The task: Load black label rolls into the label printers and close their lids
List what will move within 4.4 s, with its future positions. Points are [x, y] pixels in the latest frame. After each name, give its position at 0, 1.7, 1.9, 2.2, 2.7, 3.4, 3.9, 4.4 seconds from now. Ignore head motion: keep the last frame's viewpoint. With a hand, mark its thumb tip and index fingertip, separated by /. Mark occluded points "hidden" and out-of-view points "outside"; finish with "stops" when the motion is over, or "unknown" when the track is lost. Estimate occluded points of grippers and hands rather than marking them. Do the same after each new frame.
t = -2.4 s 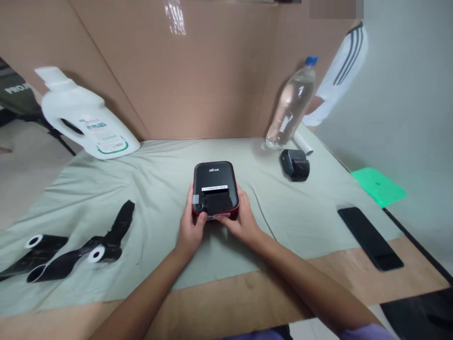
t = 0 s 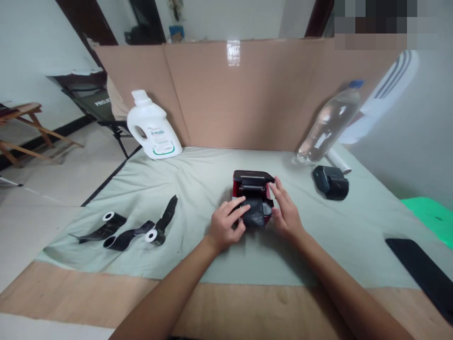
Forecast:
red and black label printer: [253, 195] hidden [254, 188] [248, 189] [248, 191] [256, 186] [256, 202] [248, 190]
black label roll: [255, 209] [135, 170] [134, 172] [142, 188] [148, 189] stops
black label roll: [112, 221] [112, 221] [112, 221] [112, 221] [115, 215] [194, 191] [247, 180] [251, 195]
right hand: [271, 206]/[269, 184] [137, 165]/[142, 164] [138, 173]/[142, 166] [149, 189]/[149, 180] [114, 218]/[101, 215] [190, 196]/[189, 179] [250, 167]/[238, 162] [254, 192]/[245, 191]

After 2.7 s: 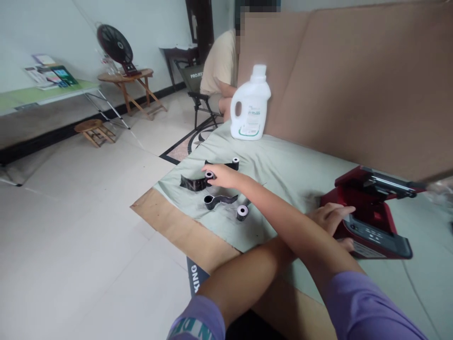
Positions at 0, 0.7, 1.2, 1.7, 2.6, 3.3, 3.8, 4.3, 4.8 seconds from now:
red and black label printer: [368, 213] [367, 210] [373, 231] [363, 211] [371, 217] [376, 220] [362, 220] [366, 221] [325, 163]
black label roll: [208, 178] [345, 194] [452, 213] [378, 221] [384, 238] [391, 242] [366, 242] [372, 244] [326, 177]
left hand: [358, 247]/[356, 205] [349, 243]/[345, 218] [367, 253]/[356, 210] [377, 261]/[385, 262] [375, 260]/[383, 259] [375, 258]/[382, 255] [345, 210]/[332, 206] [341, 215]/[333, 208] [306, 173]/[310, 167]
right hand: [208, 181]/[200, 174] [344, 199]/[337, 178] outside/[430, 181] [374, 218]/[356, 210] [423, 187]/[404, 184] [396, 226]/[395, 205] [390, 228]/[385, 207] [405, 243]/[385, 217] [318, 189]/[332, 169]

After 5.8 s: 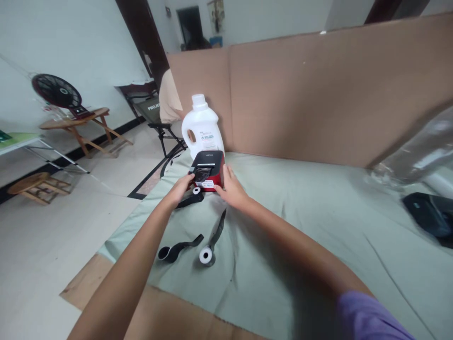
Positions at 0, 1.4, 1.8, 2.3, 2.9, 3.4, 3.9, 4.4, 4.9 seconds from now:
small black label printer: [432, 217] [414, 215] [308, 221] [297, 231] [301, 242] [302, 241] stops
left hand: [195, 178]/[198, 178] [291, 222]/[285, 206] [294, 231]/[295, 216] [282, 242]/[294, 221] [279, 247]/[290, 228] [283, 246]/[288, 227] [277, 243]/[287, 228] [272, 243]/[289, 227] [277, 240]/[290, 226]
right hand: [215, 186]/[222, 165] [411, 219]/outside [309, 241]/[329, 203] [290, 245]/[321, 216] [325, 276]/[325, 235] [327, 274]/[332, 234] stops

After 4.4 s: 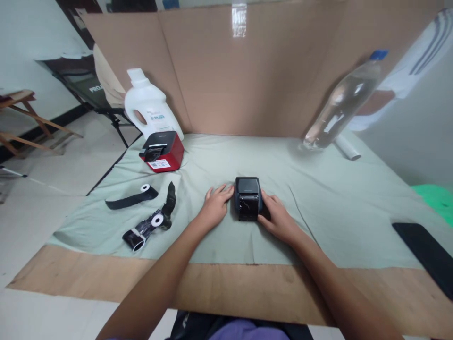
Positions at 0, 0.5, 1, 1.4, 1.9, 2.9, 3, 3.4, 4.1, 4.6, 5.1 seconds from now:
left hand: [221, 203]/[236, 189] [224, 200]/[236, 188] [229, 200]/[229, 180] [227, 200]/[228, 177] [229, 204]/[237, 183] [229, 204]/[236, 183] [229, 204]/[236, 183] [228, 203]/[236, 183] [229, 202]/[236, 182] [232, 196]/[233, 182] [231, 193]/[232, 181]

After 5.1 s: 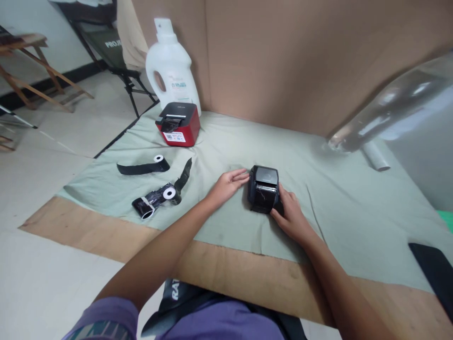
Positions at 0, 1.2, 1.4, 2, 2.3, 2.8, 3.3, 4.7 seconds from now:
black label roll: [264, 197] [264, 187] [264, 187] [264, 183] [264, 183] [205, 96] [120, 163] [145, 178]
left hand: [248, 181]/[249, 168] [256, 166]/[265, 149] [260, 159]/[263, 160] [263, 177]/[263, 173] [265, 169]/[266, 169] [197, 90]/[203, 93] [124, 170]/[119, 165] [171, 195]/[169, 188]

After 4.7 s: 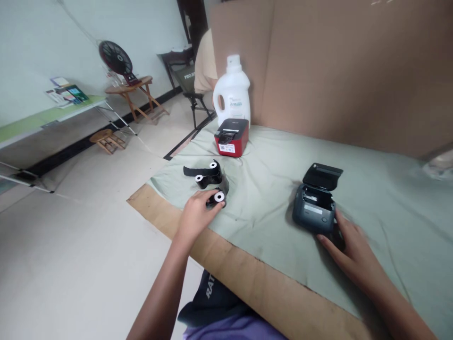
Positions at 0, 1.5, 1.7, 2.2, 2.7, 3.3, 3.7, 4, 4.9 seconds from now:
black label roll: [219, 198] [316, 196] [315, 195] [316, 201] [315, 213] [314, 225] stops
left hand: [221, 200]/[220, 193] [308, 229]/[295, 228] [305, 228]/[291, 219] [308, 241]/[305, 216] [307, 230]/[313, 230] [308, 236]/[312, 240] stops
right hand: [320, 233]/[332, 206] [326, 196]/[319, 192] [325, 198]/[318, 193] [322, 196]/[319, 195] [330, 185]/[326, 175] [324, 200]/[316, 190] [319, 200]/[318, 192] [320, 202]/[316, 190] [308, 198]/[312, 188]

